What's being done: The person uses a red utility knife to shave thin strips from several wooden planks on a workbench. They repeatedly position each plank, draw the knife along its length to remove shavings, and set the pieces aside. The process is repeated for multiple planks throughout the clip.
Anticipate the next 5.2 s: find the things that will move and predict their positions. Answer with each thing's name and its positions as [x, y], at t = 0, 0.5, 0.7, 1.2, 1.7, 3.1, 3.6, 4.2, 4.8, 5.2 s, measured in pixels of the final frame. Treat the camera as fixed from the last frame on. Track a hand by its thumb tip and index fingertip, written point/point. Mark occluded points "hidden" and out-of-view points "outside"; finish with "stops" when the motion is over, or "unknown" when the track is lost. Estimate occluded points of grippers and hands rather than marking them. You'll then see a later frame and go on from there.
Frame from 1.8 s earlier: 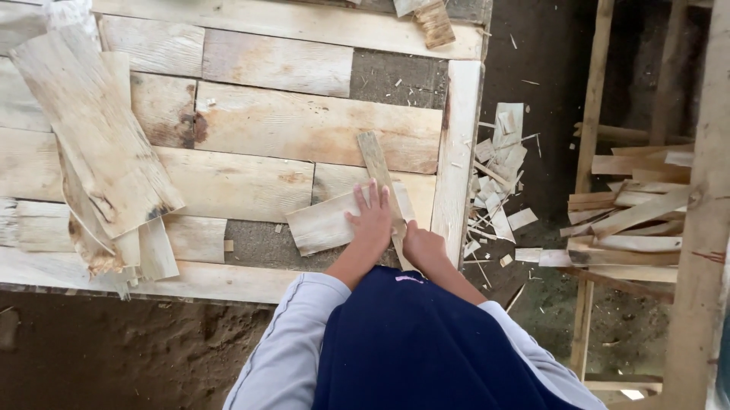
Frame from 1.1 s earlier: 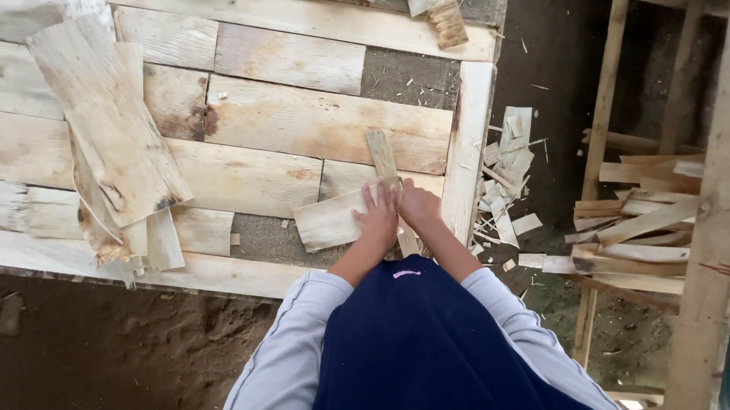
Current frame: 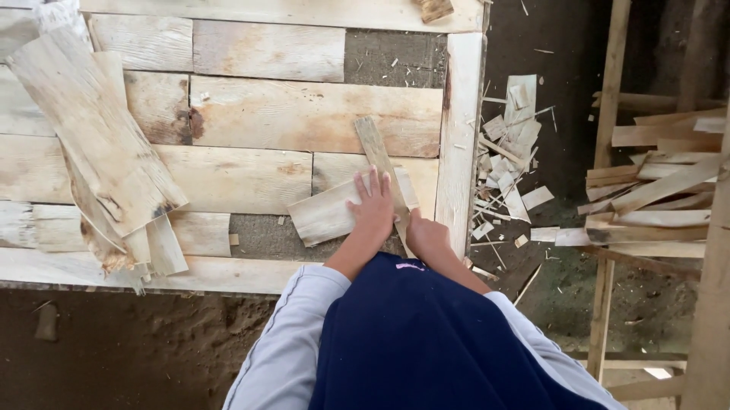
red utility knife: hidden [412, 246] [420, 270] [441, 335] [441, 335] [441, 335] [450, 286] [473, 352] [466, 383] [492, 346]
narrow wooden straightedge strip: [387, 187] [388, 183] [392, 186] [388, 175] [432, 162] stops
pale rectangular wood veneer piece: [344, 208] [346, 209] [346, 210] [339, 213] [355, 209] [380, 220] [366, 222] [366, 211] stops
left hand: [396, 217]/[385, 176] [398, 219]/[386, 176] [398, 221]/[386, 178] [370, 203]/[365, 162] [362, 177]/[367, 176] [408, 179]/[398, 182] [386, 182]/[379, 187] [383, 172]/[379, 174] [380, 162]/[374, 166] [386, 164]/[378, 172]
right hand: [414, 229]/[415, 226] [411, 226]/[418, 229] [425, 224]/[431, 229] [394, 238]/[409, 218] [425, 206]/[439, 201] [481, 190]/[490, 190] [443, 225]/[440, 211] [447, 208]/[444, 195] [436, 210]/[430, 199] [431, 204]/[431, 196]

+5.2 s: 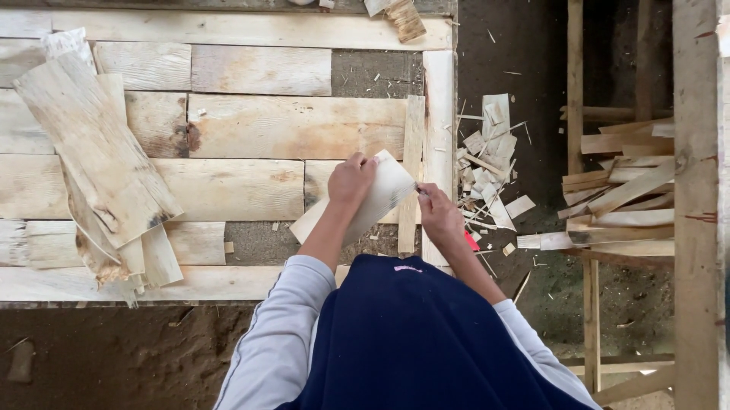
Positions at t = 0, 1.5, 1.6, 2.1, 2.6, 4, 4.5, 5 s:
red utility knife: [469, 240] [431, 27] [428, 5] outside outside outside outside outside
pale rectangular wood veneer piece: [358, 203] [417, 71] [417, 65] [412, 37] [390, 59] stops
left hand: [375, 161]/[368, 170] [401, 135]/[395, 122] [407, 125]/[400, 106] [416, 100]/[407, 91] [400, 86]/[396, 87] [385, 91]/[386, 66] [384, 89]/[385, 64] [393, 82]/[386, 62]
right hand: [418, 196]/[418, 190] [465, 99]/[474, 95] [463, 91]/[472, 88] [457, 60]/[464, 56] [438, 67]/[442, 61] [438, 70]/[441, 66] [434, 72]/[439, 69] [410, 132]/[426, 117]

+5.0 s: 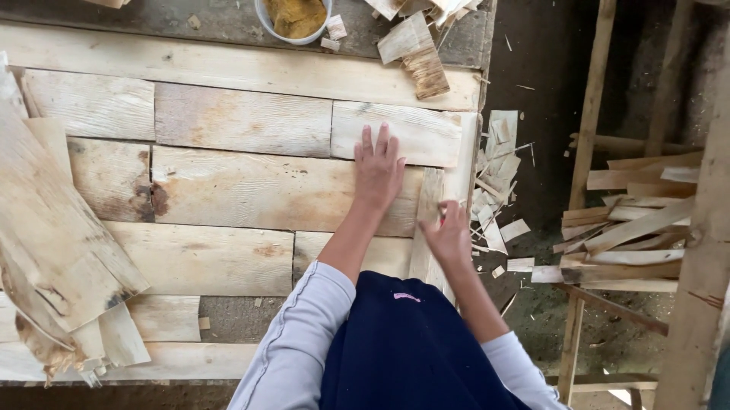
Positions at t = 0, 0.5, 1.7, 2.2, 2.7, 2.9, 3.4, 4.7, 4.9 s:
red utility knife: [445, 219] [432, 233] [444, 198] [444, 193] [440, 191] [443, 209] [440, 227] [461, 193] [451, 186]
narrow wooden straightedge strip: [425, 228] [420, 229] [421, 184] [420, 179] [417, 177] [418, 175] [415, 175] [417, 181] [417, 180]
left hand: [403, 160]/[397, 138] [406, 160]/[408, 134] [400, 165]/[426, 128] [417, 154]/[425, 131] [423, 163]/[426, 130] [428, 163]/[426, 130] [426, 163]/[426, 128] [423, 174]/[429, 131] [420, 174]/[428, 132]
right hand: [418, 225]/[438, 208] [420, 234]/[433, 217] [417, 182]/[437, 156] [416, 176]/[437, 153] [422, 175]/[437, 155] [419, 203]/[442, 181] [416, 213]/[438, 185] [453, 149]/[459, 145] [440, 136]/[450, 140]

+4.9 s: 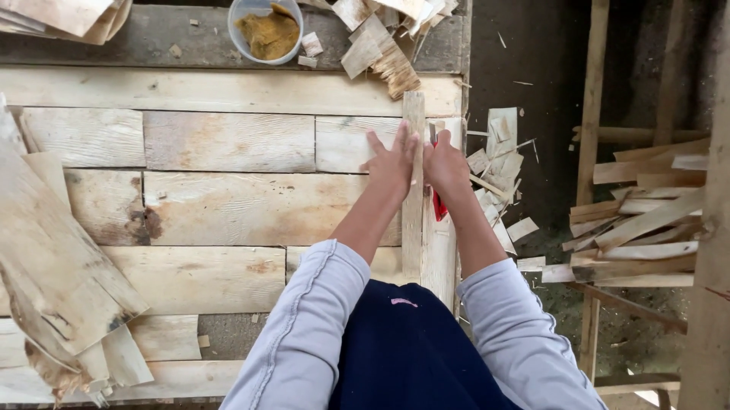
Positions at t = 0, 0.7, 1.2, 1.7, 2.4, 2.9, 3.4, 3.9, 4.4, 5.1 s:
red utility knife: [438, 194] [436, 187] [438, 219] [434, 243] [435, 196] [441, 209] [441, 248] [434, 196] [440, 200] [439, 245]
right hand: [423, 144]/[434, 147] [418, 133]/[432, 137] [428, 172]/[429, 173] [426, 193]/[426, 195] [427, 133]/[430, 140] [428, 151]/[429, 159] [426, 196]/[427, 201] [427, 138]/[427, 144] [418, 140]/[432, 152] [427, 192]/[428, 195]

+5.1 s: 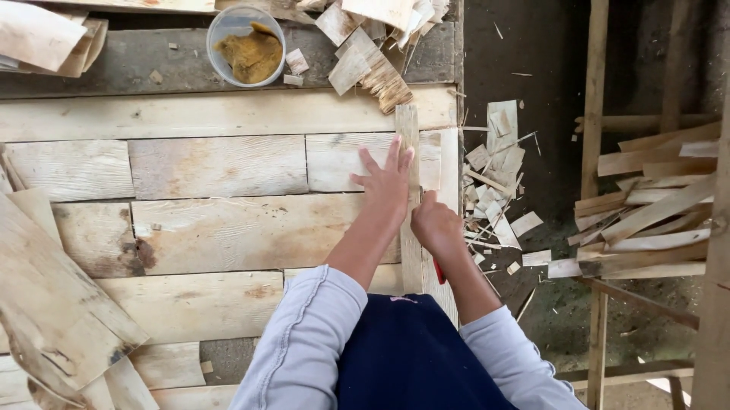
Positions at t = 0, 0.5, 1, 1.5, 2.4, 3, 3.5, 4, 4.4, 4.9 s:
red utility knife: [438, 262] [434, 228] [434, 215] [435, 260] [432, 269] [443, 221] [444, 224] [428, 190] [443, 182] [438, 184]
right hand: [423, 208]/[425, 210] [425, 172]/[430, 175] [411, 151]/[420, 160] [409, 199]/[421, 203] [416, 207]/[422, 207] [434, 185]/[444, 189] [436, 185]/[442, 190] [422, 157]/[434, 155] [435, 154]/[439, 155] [431, 156]/[437, 154]

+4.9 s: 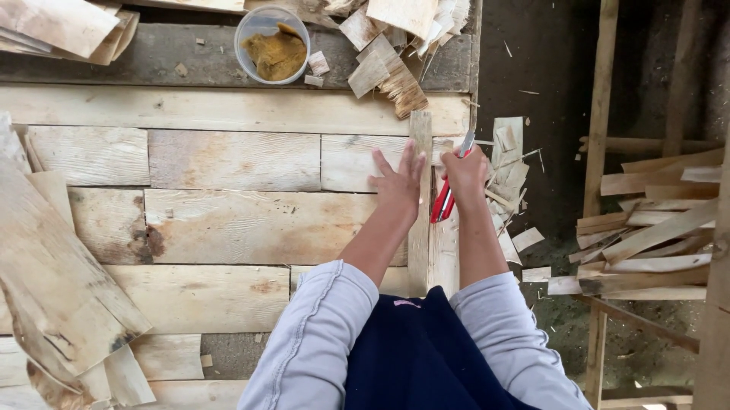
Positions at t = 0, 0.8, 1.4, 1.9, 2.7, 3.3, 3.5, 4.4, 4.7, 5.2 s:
red utility knife: [449, 188] [488, 221] [475, 315] [455, 378] [454, 401] [437, 353] [424, 331] [444, 386] [456, 367] [424, 374]
narrow wooden straightedge strip: [420, 205] [441, 225] [358, 360] [342, 395] stops
pale rectangular wood veneer piece: [383, 163] [403, 178] [404, 249] [362, 332] [366, 391] [376, 366] [379, 364] [384, 385] [366, 352] [352, 332]
left hand: [404, 199]/[421, 158] [454, 213]/[443, 172] [317, 304]/[285, 274] [260, 293]/[253, 284] [412, 366]/[401, 360] [400, 322]/[396, 313] [399, 317]/[396, 312] [408, 343]/[410, 337] [389, 324]/[392, 310] [379, 320]/[380, 295]
right hand: [444, 160]/[450, 159] [480, 181]/[490, 179] [479, 278]/[488, 279] [446, 343]/[459, 335] [434, 366]/[439, 354] [411, 341]/[425, 334] [409, 339]/[420, 336] [418, 355]/[415, 343] [430, 335]/[447, 316] [408, 352]/[414, 335]

